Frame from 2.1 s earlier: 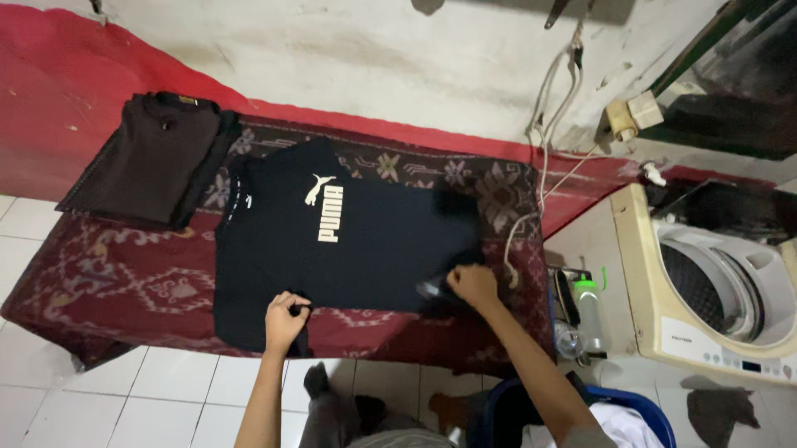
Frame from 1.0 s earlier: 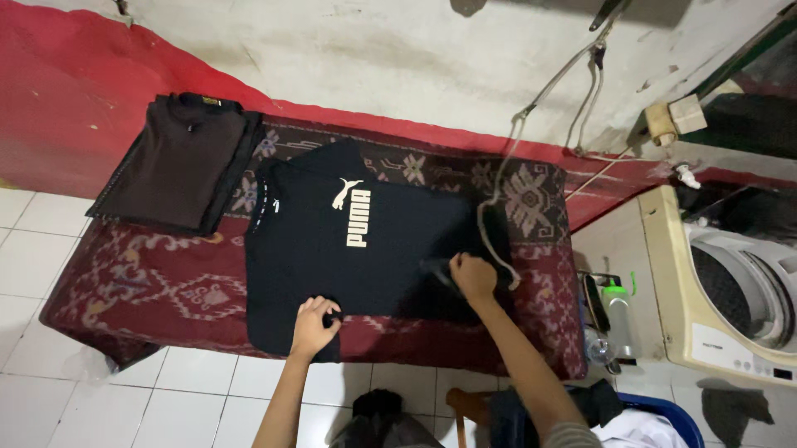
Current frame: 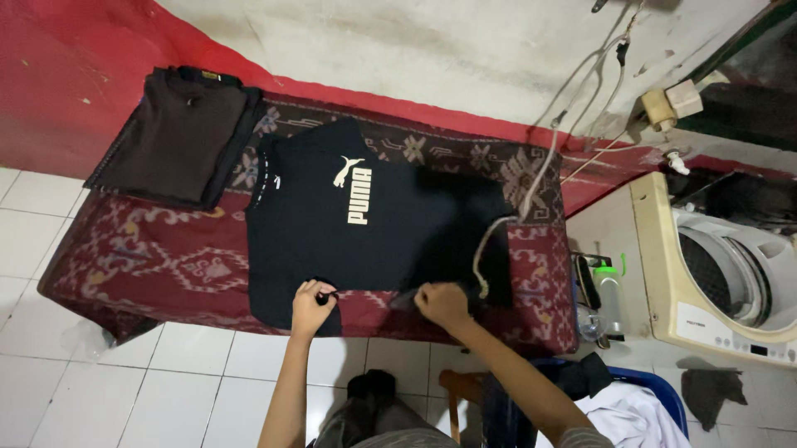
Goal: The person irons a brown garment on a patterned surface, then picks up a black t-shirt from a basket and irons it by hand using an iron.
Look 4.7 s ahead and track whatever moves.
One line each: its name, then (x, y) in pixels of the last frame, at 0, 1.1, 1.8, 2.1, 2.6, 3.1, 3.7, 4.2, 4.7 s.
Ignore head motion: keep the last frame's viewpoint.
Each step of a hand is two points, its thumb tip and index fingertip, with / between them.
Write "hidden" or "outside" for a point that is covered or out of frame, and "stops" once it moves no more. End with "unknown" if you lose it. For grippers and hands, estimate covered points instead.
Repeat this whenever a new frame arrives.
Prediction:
black corded iron: (421, 300) (405, 267) (380, 286) (421, 233) (423, 275) (458, 226) (435, 198) (411, 205) (395, 232)
left hand: (331, 297)/(331, 291) (330, 301)/(327, 296) (328, 304)/(326, 302) (328, 303)/(323, 303) (335, 248)/(330, 233) (327, 240)/(321, 227) (324, 238)/(320, 225) stops
right hand: (422, 289)/(429, 293) (406, 247)/(414, 255) (377, 271)/(385, 276) (432, 211)/(437, 229) (421, 263)/(429, 270) (461, 213)/(468, 220) (438, 183)/(443, 192) (414, 188)/(420, 197) (393, 218)/(400, 223)

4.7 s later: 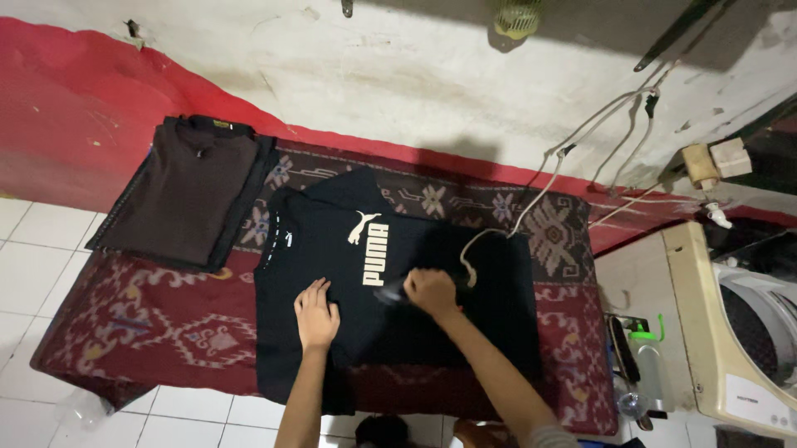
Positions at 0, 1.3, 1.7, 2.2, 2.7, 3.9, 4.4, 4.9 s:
black corded iron: (411, 291) (371, 329) (370, 291) (364, 297) (341, 314) (326, 306) (306, 315) (291, 298)
left hand: (330, 302)/(326, 282) (275, 323)/(267, 301) (263, 297)/(255, 303) (260, 289)/(246, 279) (260, 290)/(250, 275) (259, 297)/(254, 287) (240, 299)/(239, 292) (215, 317)/(207, 309)
right hand: (409, 276)/(416, 281) (357, 332)/(375, 322) (356, 278)/(373, 278) (351, 294)/(361, 283) (330, 315)/(340, 302) (313, 299)/(329, 291) (294, 319)/(302, 306) (274, 307)/(280, 292)

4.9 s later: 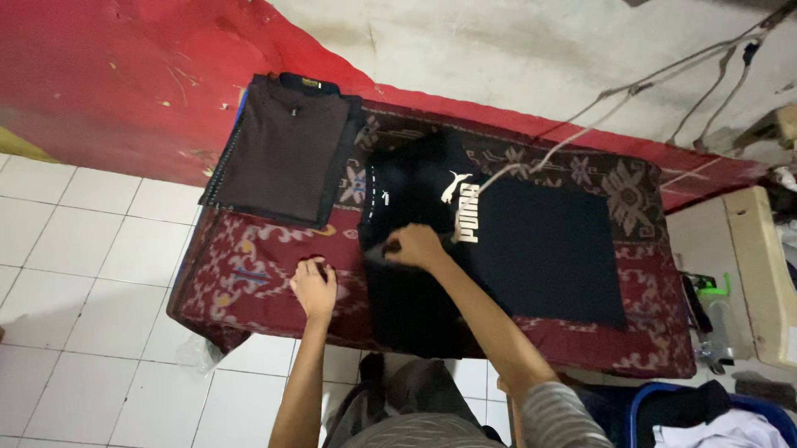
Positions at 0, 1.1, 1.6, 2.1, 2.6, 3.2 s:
black corded iron: (398, 250) (522, 263) (613, 268) (650, 230) stops
black Puma t-shirt: (482, 246) (482, 246) (482, 246) (482, 246) (486, 238) (481, 263)
left hand: (329, 267)/(321, 260) (332, 261)/(326, 257) (446, 258)/(440, 241) (450, 267)/(447, 256) (388, 260)/(350, 258) (362, 310)/(340, 306)
right hand: (387, 258)/(390, 244) (517, 251)/(529, 247) (618, 242)/(635, 247) (665, 234)/(669, 235) (603, 262)/(620, 264) (610, 318)/(612, 319)

